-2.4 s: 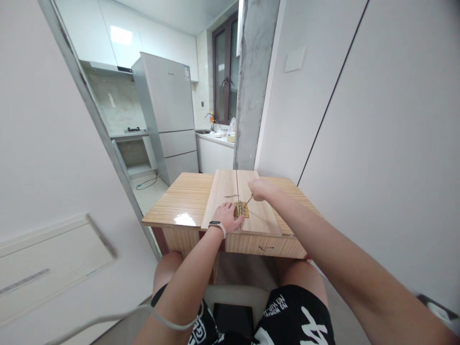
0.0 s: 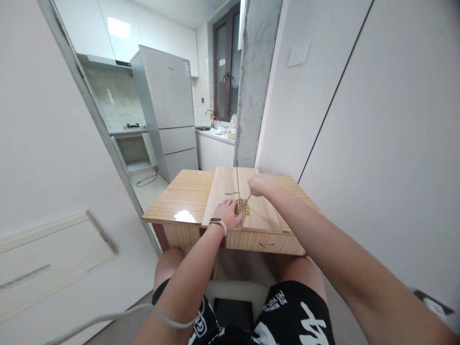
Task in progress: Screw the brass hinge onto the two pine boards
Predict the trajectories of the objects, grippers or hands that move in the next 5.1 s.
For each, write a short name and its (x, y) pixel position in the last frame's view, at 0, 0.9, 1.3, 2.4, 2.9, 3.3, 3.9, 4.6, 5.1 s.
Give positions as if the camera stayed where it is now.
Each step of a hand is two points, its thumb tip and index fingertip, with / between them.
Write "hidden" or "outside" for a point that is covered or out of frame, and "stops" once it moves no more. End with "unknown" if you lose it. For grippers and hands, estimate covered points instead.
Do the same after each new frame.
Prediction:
right hand: (252, 191)/(251, 188) (258, 190)/(255, 190) (256, 192)/(254, 188) (256, 191)/(255, 192) (257, 192)/(255, 190) (257, 190)/(254, 193) (257, 191)/(255, 192) (261, 184)/(259, 186) (245, 192)/(246, 192)

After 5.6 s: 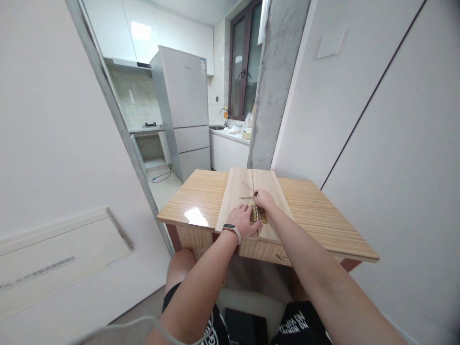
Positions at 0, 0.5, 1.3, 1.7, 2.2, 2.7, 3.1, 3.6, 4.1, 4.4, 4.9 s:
yellow and black screwdriver: (253, 192) (261, 189) (256, 208) (274, 201) (286, 209) (282, 206) (278, 205) (276, 203) (272, 197) stops
left hand: (262, 222)/(254, 211) (260, 220)/(252, 203) (251, 214)/(253, 214) (250, 213)/(252, 215) (250, 214)/(252, 217) (251, 214)/(253, 217) (251, 215)/(253, 217) (251, 215)/(253, 216) (250, 216)/(253, 210) (255, 220)/(253, 211) (256, 220)/(254, 210)
right hand: (253, 198)/(254, 197) (259, 196)/(258, 196) (255, 213)/(255, 213) (275, 206)/(275, 202) (283, 209)/(290, 205) (279, 206)/(285, 204) (276, 206)/(281, 199) (273, 204)/(280, 196) (271, 196)/(276, 188) (271, 196)/(274, 187) (268, 196)/(271, 188)

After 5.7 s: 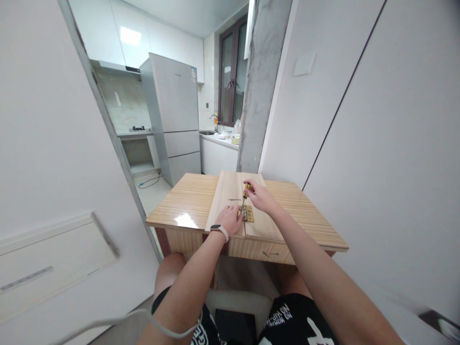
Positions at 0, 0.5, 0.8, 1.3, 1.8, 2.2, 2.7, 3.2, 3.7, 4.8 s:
left hand: (242, 215)/(241, 212) (240, 216)/(245, 214) (240, 216)/(246, 214) (240, 216)/(246, 214) (239, 217)/(246, 213) (238, 214)/(243, 211) (243, 191)/(245, 177) (243, 190)/(246, 183) (246, 189)/(246, 184) (246, 187)/(246, 183)
right hand: (246, 190)/(243, 184) (242, 188)/(241, 184) (242, 186)/(241, 182) (240, 185)/(242, 185) (242, 185)/(235, 184) (237, 185)/(244, 186) (240, 184)/(243, 184) (245, 216)/(245, 210) (241, 218)/(243, 213) (241, 219)/(242, 213)

